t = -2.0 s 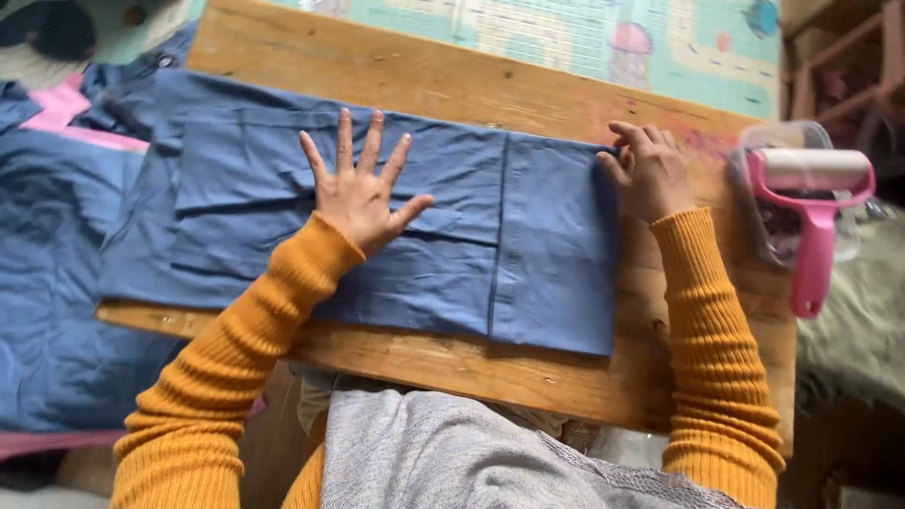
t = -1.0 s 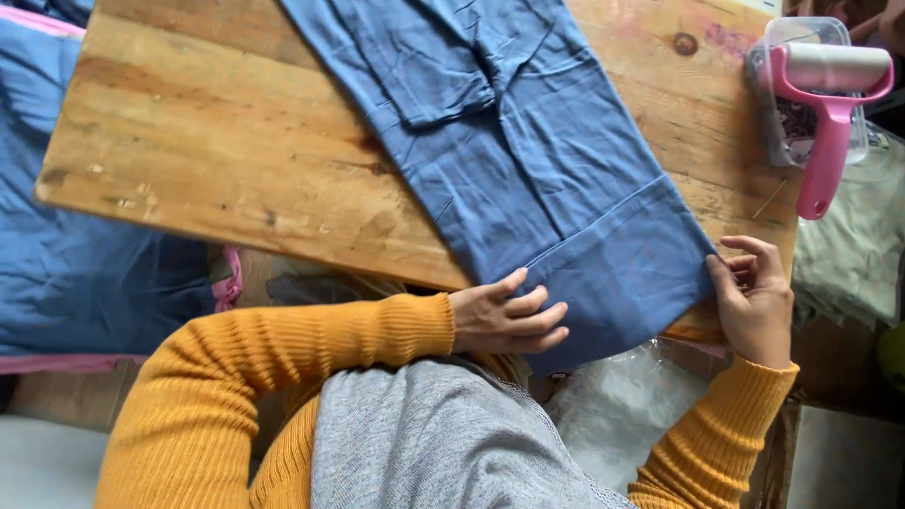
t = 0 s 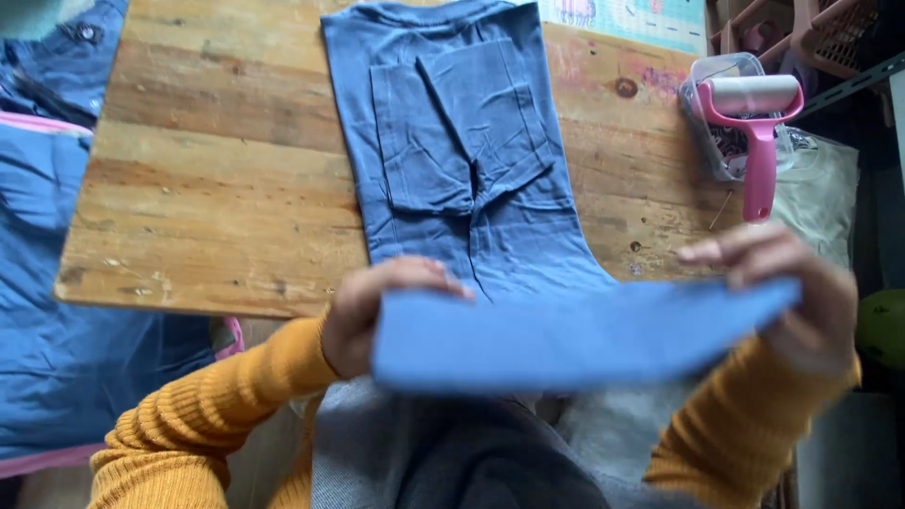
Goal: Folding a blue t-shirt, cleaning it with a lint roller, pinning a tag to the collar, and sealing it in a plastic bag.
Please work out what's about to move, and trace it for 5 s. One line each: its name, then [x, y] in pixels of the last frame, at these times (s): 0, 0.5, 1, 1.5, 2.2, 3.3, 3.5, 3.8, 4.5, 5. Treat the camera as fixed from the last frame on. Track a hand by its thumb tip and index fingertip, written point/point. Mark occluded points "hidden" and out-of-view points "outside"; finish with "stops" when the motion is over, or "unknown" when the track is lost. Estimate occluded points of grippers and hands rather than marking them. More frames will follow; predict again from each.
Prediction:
blue t-shirt: [474, 226] [454, 133] [453, 117] [440, 101] [444, 113] [421, 89] [398, 74] [387, 118] [409, 137] [415, 134]
pink lint roller: [758, 127] [758, 127] [758, 127] [758, 127] [758, 127] [291, 69] [248, 31] [469, 75] [525, 99] [475, 190]
left hand: [428, 338]/[450, 291] [358, 66]/[354, 39] [355, 54]/outside [354, 69]/outside [428, 119]/[407, 56] [424, 266]/[429, 268] [392, 266]/[405, 247] [362, 148]/[363, 68] [432, 49]/[442, 8] [435, 65]/[436, 24]
right hand: [764, 308]/[734, 285] [523, 6]/outside outside [432, 162]/[429, 109] [493, 157]/[489, 93] [299, 90]/[313, 74] [263, 54]/[288, 43] [468, 90]/[488, 78] [531, 120]/[556, 123] [486, 216]/[504, 195]

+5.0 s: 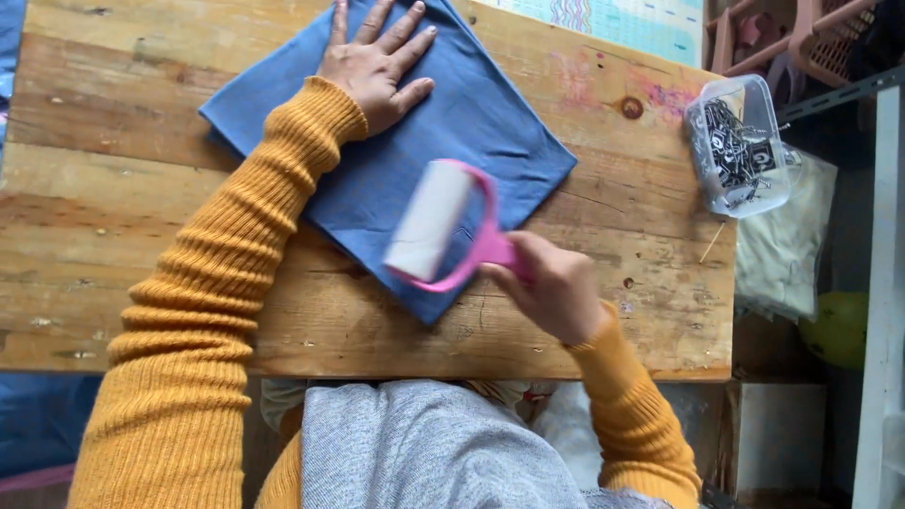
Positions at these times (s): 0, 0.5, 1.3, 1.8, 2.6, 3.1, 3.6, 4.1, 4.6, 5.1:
blue t-shirt: [403, 148] [409, 157] [418, 171] [417, 174] [364, 154] [360, 148] [369, 161] [370, 146] [387, 136] [387, 136]
pink lint roller: [478, 240] [647, 293] [682, 203] [682, 203] [659, 207] [539, 204] [213, 76] outside [480, 253] [549, 165]
right hand: [490, 272]/[509, 247] [647, 319]/[659, 310] [561, 167]/[577, 128] [559, 149]/[572, 135] [612, 254]/[649, 223] [527, 244]/[545, 215] [205, 112]/[248, 87] outside [493, 283]/[505, 251] [565, 196]/[580, 186]

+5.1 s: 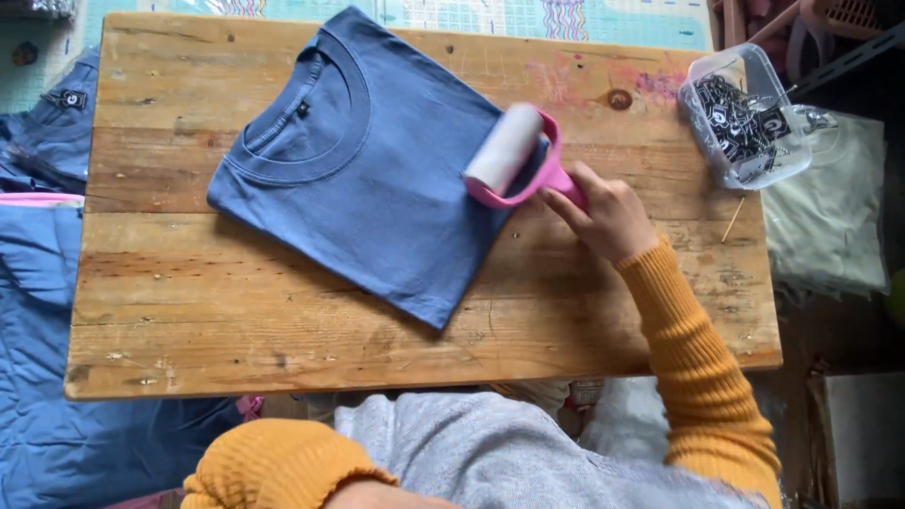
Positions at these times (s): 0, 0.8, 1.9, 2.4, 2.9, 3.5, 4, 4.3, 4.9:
blue t-shirt: [375, 170] [395, 165] [471, 259] [472, 252] [399, 253] [410, 249] [440, 243] stops
pink lint roller: [537, 170] [658, 202] stops
clear plastic bag: hidden hidden [710, 472] outside [524, 208] [206, 193] [256, 196] [183, 218] [245, 183]
left hand: outside/[527, 502] [332, 476]/[354, 461] [531, 291]/[539, 224] [530, 289]/[538, 221] [257, 236]/[358, 129] [162, 228]/[10, 186] [293, 267]/[257, 206] [256, 259]/[218, 189] [430, 152]/[427, 132]
right hand: [550, 196]/[566, 184] [467, 259]/[471, 192] [657, 444]/[656, 437] outside [478, 245]/[497, 248] [363, 275]/[328, 210] [434, 147]/[437, 105] [430, 152]/[446, 115] [660, 67]/[663, 56]

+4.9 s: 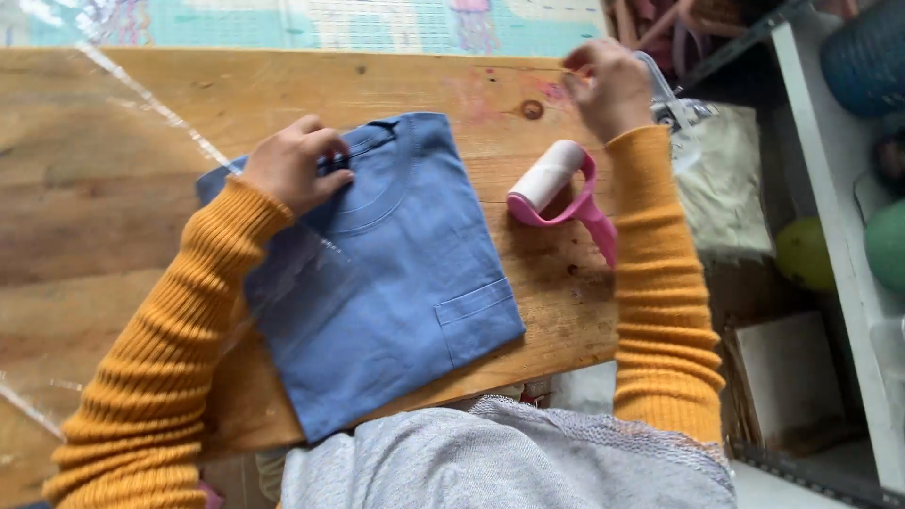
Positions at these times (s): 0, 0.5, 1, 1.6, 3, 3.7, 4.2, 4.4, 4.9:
small black logo tag: hidden hidden [630, 108] [417, 177] [412, 182] [410, 177] [405, 178] [403, 178] [397, 178]
small metal safety pin: hidden hidden hidden hidden [659, 106] [482, 147] [399, 205] [402, 193] [403, 190]
left hand: [352, 176]/[345, 156] [341, 159]/[336, 153] [339, 163]/[333, 157] [343, 163]/[331, 157] [413, 201]/[412, 185] [404, 178]/[401, 176] [398, 178]/[400, 176] [397, 177]/[401, 176] [398, 187]/[398, 163]
right hand: [561, 79]/[563, 69] [632, 129]/[636, 115] [629, 106]/[632, 99] [455, 203]/[438, 160] [668, 95]/[668, 91] [499, 147]/[496, 139] [411, 192]/[409, 187] [408, 192]/[408, 185] [402, 184]/[404, 167]

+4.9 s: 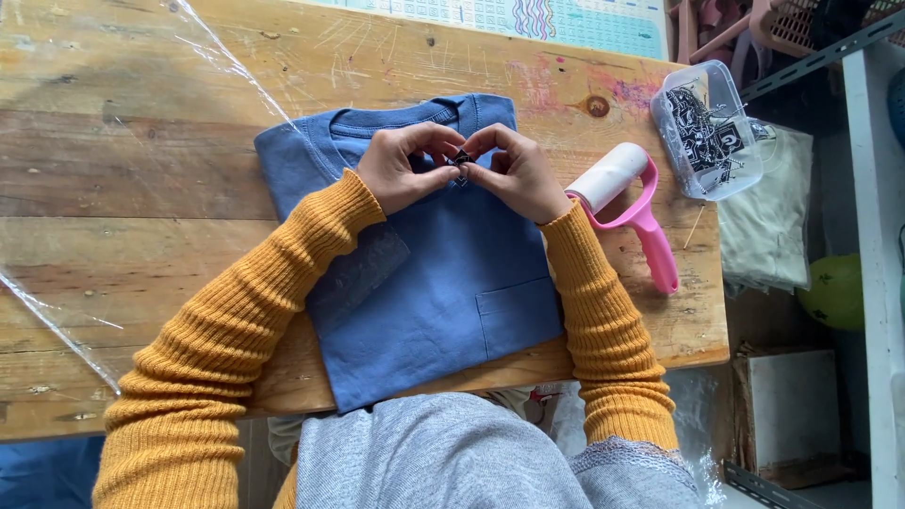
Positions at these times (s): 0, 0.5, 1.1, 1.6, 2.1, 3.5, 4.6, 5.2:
small black logo tag: [460, 160] [467, 167] [459, 200] [440, 184] [445, 181] [443, 190] stops
small metal safety pin: [461, 173] [464, 148] [450, 182] [426, 160] [422, 157] [398, 137] stops
left hand: [461, 169]/[466, 144] [456, 179]/[458, 137] [448, 182]/[455, 165] [424, 155]/[421, 145] [394, 146]/[393, 119] [394, 138]/[389, 131] stops
right hand: [461, 166]/[465, 148] [473, 161]/[470, 146] [461, 194]/[456, 180] [453, 181]/[451, 157] [421, 166]/[433, 159] [404, 135]/[406, 134] stops

